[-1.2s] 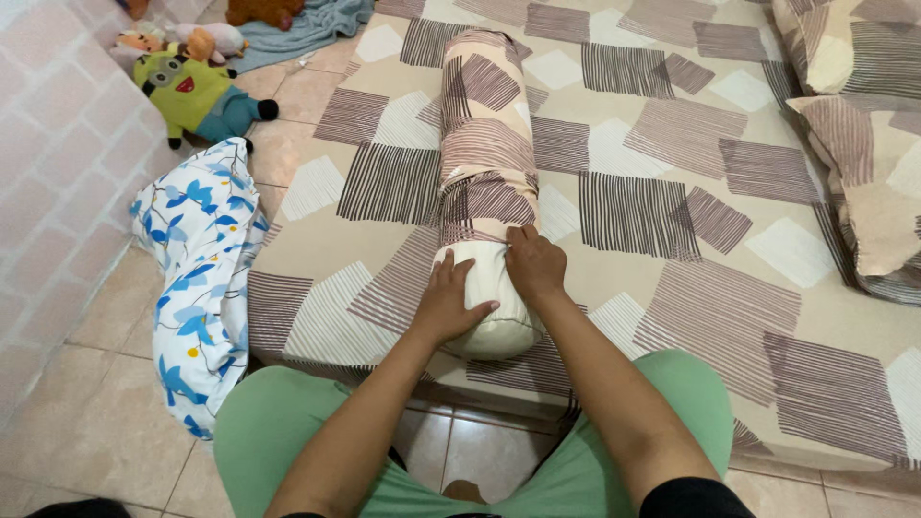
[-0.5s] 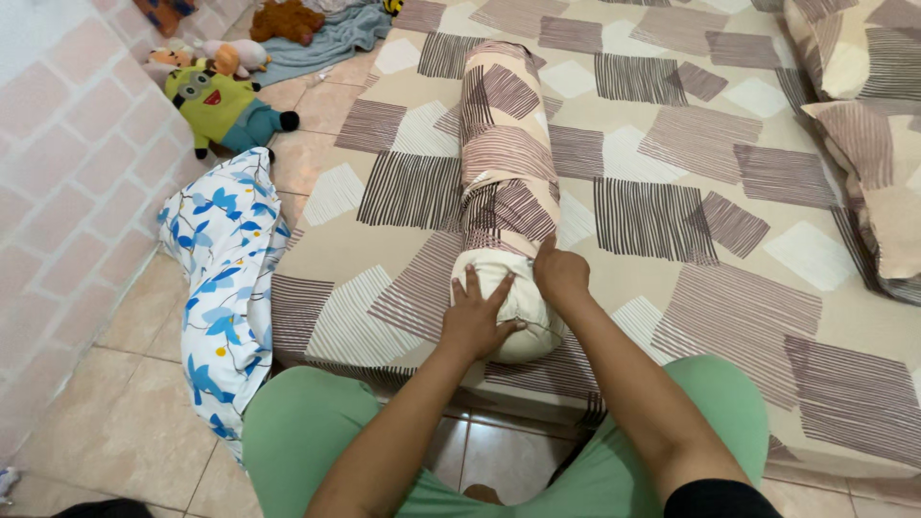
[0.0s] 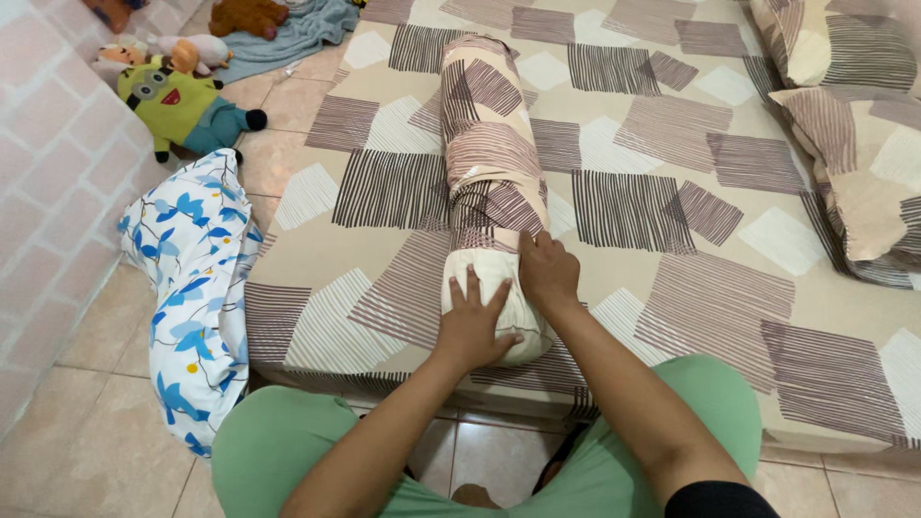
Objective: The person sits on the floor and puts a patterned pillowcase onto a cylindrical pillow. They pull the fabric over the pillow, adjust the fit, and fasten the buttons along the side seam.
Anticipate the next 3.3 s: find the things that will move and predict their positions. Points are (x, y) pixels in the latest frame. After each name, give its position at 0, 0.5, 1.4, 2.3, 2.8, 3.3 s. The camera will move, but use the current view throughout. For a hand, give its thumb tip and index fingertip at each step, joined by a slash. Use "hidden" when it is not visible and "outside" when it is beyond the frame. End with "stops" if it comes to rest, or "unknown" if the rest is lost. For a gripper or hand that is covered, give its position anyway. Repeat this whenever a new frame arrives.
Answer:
white cylindrical bolster pillow: (497, 304) (507, 302) (525, 298) (545, 308) (541, 316) (558, 316)
beige patterned bolster pillowcase: (492, 147) (498, 146) (559, 148) (588, 163) (583, 171) (599, 167)
left hand: (519, 341)/(508, 278) (496, 305)/(481, 275) (547, 368)/(558, 287) (570, 378)/(580, 338) (557, 371)/(582, 311) (575, 380)/(595, 334)
right hand: (531, 257)/(528, 235) (536, 244)/(534, 226) (585, 257)/(589, 230) (592, 274)/(608, 244) (588, 310)/(604, 283) (599, 278)/(608, 253)

